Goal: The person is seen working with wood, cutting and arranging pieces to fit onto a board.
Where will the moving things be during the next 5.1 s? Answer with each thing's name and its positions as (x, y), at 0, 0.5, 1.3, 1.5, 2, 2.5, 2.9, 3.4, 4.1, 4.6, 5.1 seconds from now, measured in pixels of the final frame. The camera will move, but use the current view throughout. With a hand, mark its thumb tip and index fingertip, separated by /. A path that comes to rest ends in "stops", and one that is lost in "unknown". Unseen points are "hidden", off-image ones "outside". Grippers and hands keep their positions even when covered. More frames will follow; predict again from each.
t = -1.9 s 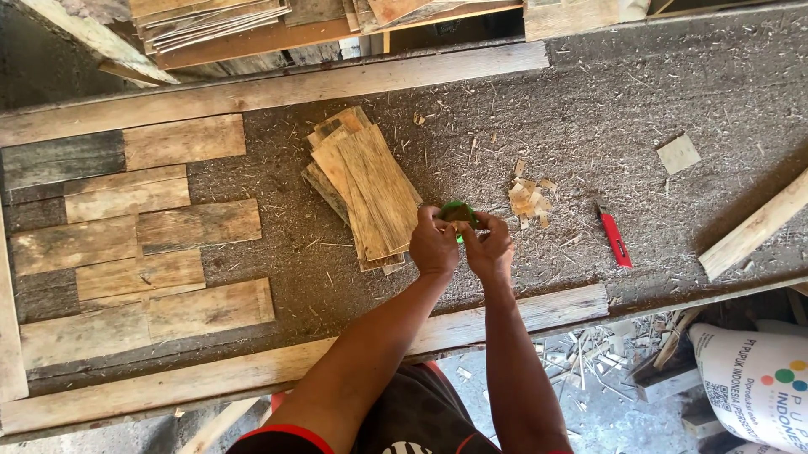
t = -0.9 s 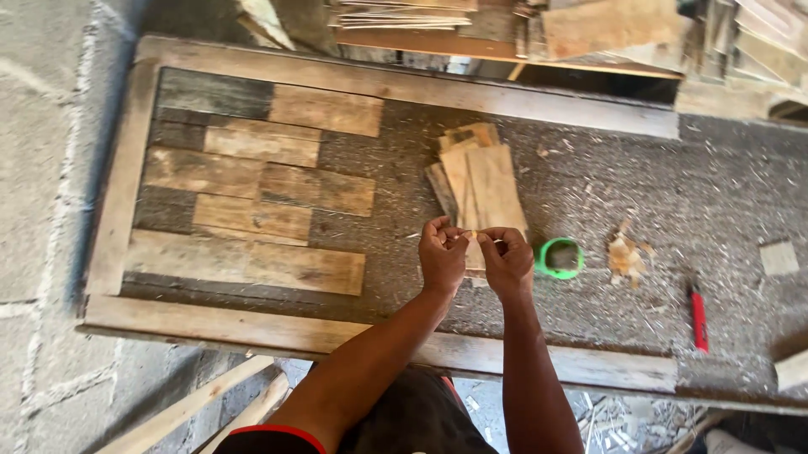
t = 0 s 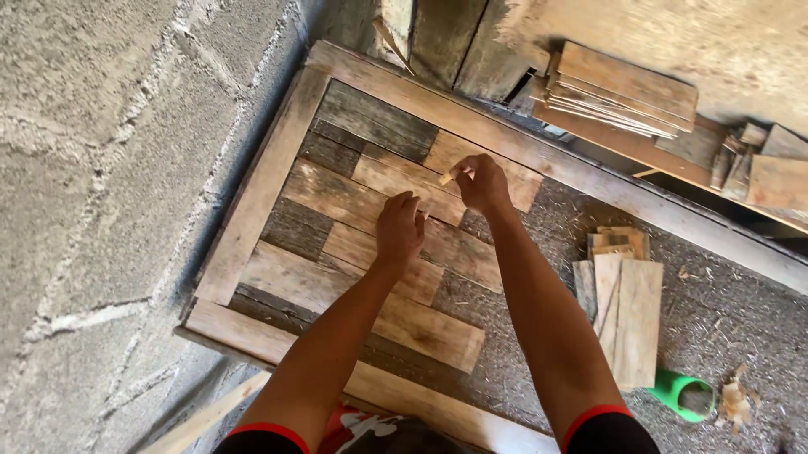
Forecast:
small brown paper tape strip: (447, 178) (432, 164) (431, 164) (431, 164) (431, 166) (432, 164) (432, 160) (429, 162) (429, 165) (450, 149) (524, 316)
left hand: (421, 214)/(416, 197) (433, 203)/(421, 177) (436, 199)/(421, 169) (437, 198)/(421, 165) (437, 198)/(420, 165) (434, 200)/(421, 169) (432, 198)/(424, 160) (414, 200)/(410, 151) (413, 201)/(412, 151) (410, 199)/(415, 151) (409, 194)/(415, 144)
right hand: (455, 171)/(458, 169) (435, 159)/(439, 158) (430, 159)/(438, 162) (431, 159)/(438, 162) (432, 160)/(438, 162) (436, 159)/(444, 156) (436, 156)/(446, 154) (431, 162)/(441, 154) (433, 165)/(441, 155) (457, 141)/(455, 144) (515, 302)/(516, 301)

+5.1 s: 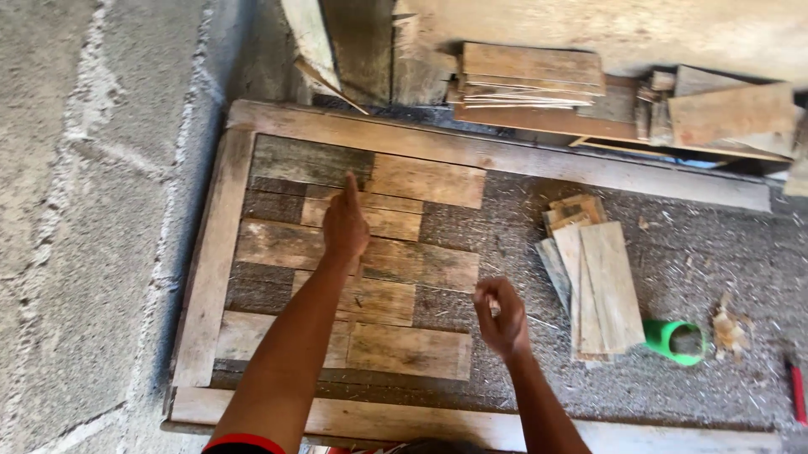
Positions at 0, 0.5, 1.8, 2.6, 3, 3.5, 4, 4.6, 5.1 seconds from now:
small brown paper tape strip: (492, 304) hidden (707, 354) (696, 356) (677, 338) (669, 335) (686, 343) (682, 341) (670, 337)
left hand: (358, 220)/(345, 173) (424, 259)/(410, 234) (621, 366)/(620, 345) (690, 360)/(686, 354) (672, 328)/(654, 321) (675, 329)/(629, 324) (681, 324)/(652, 320) (677, 342)/(665, 315) (667, 333)/(662, 315)
right hand: (480, 294)/(481, 292) (651, 363)/(652, 366) (712, 354)/(710, 357) (702, 367)/(708, 355) (685, 344)/(701, 341) (679, 338)/(696, 338) (695, 348)/(710, 347) (692, 343)/(705, 335) (682, 334)/(690, 327)

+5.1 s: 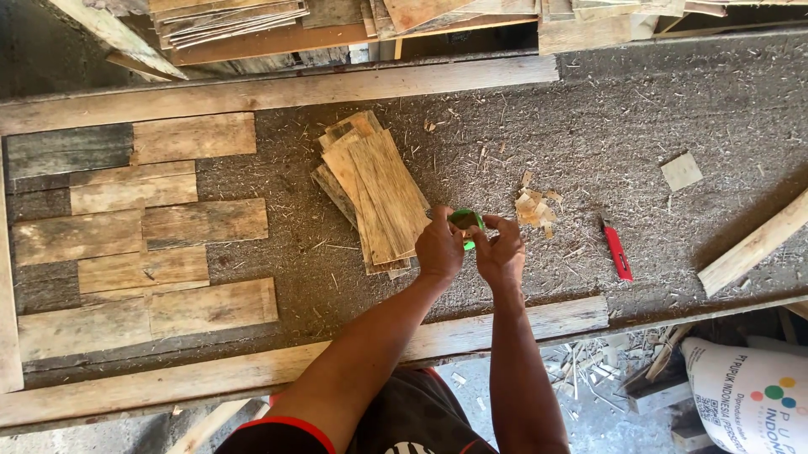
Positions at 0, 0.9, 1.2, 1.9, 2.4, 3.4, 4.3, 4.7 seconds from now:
small brown paper tape strip: (465, 233) (390, 233) (283, 229) (110, 156) (112, 139) (122, 141) (112, 142) (94, 135)
left hand: (460, 230)/(449, 213) (392, 233)/(378, 216) (296, 229)/(296, 228) (140, 216)/(128, 209) (150, 176)/(125, 157) (148, 171)/(127, 156) (147, 171)/(124, 159) (143, 170)/(118, 151)
right hand: (476, 228)/(486, 219) (404, 227)/(409, 226) (292, 226)/(295, 224) (136, 147)/(139, 147) (130, 130)/(134, 131) (140, 136)/(143, 134) (127, 128)/(134, 120) (114, 136)/(116, 116)

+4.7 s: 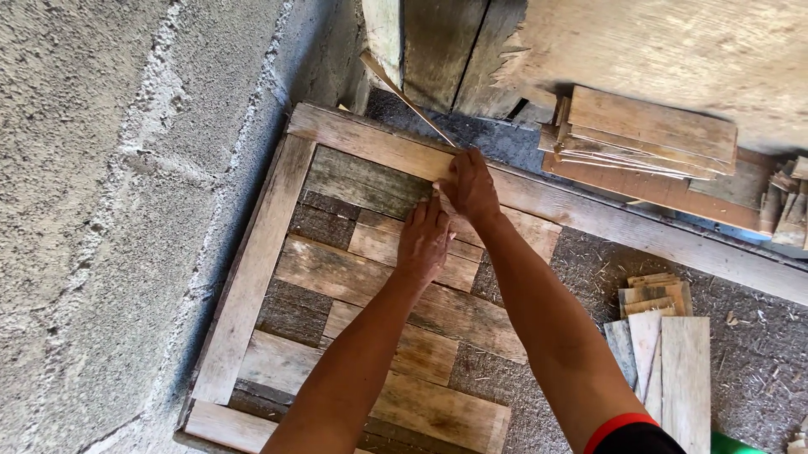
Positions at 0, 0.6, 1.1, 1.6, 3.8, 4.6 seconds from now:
left hand: (453, 232)/(442, 205) (453, 230)/(441, 207) (453, 232)/(443, 210) (457, 251)/(444, 225) outside (368, 420)/(373, 397)
right hand: (437, 183)/(454, 167) (485, 173)/(489, 173) (537, 252)/(567, 236) (565, 347)/(573, 345) (698, 130)/(721, 91) (496, 440)/(513, 415)

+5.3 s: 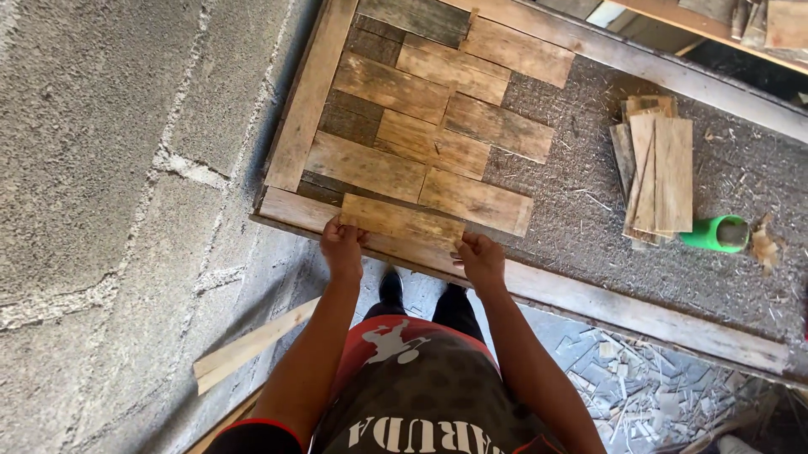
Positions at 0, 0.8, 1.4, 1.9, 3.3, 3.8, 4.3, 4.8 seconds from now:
thin rectangular wood veneer piece: (403, 223) (420, 212) (416, 212) (413, 211) (414, 210) (412, 210) (421, 214) (429, 221)
left hand: (354, 218)/(351, 214) (396, 252)/(383, 224) (396, 251)/(381, 222) (396, 251)/(380, 223) (397, 250)/(382, 221) (397, 250)/(382, 222) (403, 245)/(392, 221) (423, 229)/(404, 223)
right hand: (459, 243)/(461, 238) (473, 234)/(474, 232) (469, 235)/(471, 233) (468, 232)/(473, 231) (467, 230)/(473, 231) (487, 234)/(489, 232) (608, 268)/(617, 267) (755, 317)/(779, 321)

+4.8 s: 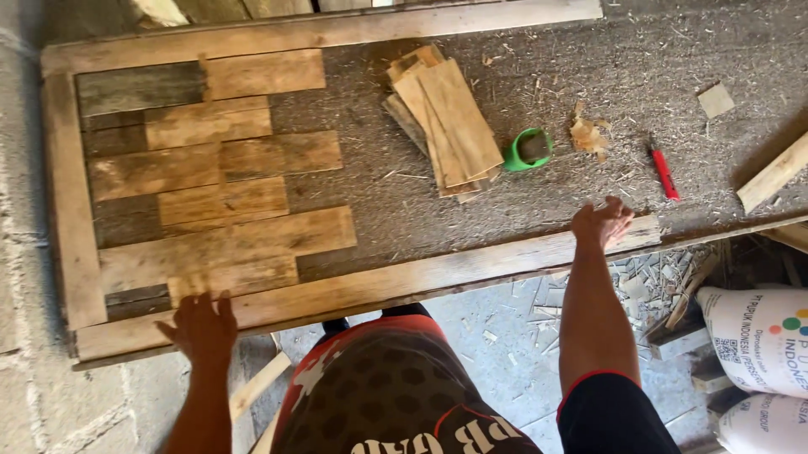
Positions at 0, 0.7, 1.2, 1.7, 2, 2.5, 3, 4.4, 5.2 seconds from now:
thin rectangular wood veneer piece: (234, 280) (221, 291) (213, 294) (200, 307) (176, 321) (176, 330) (174, 333) (172, 333) (213, 278)
red utility knife: (663, 172) (663, 172) (512, 197) (269, 237) (138, 326) (132, 333) (129, 335) (128, 335) (147, 279)
left hand: (226, 294)/(207, 296) (236, 295)/(201, 303) (221, 297)/(195, 309) (213, 309)/(179, 320) (202, 321)/(172, 330) (191, 332)/(168, 334) (188, 333)/(165, 336) (190, 335)/(150, 345) (213, 292)/(195, 283)
right hand: (587, 205)/(607, 199) (637, 182)/(654, 173) unknown

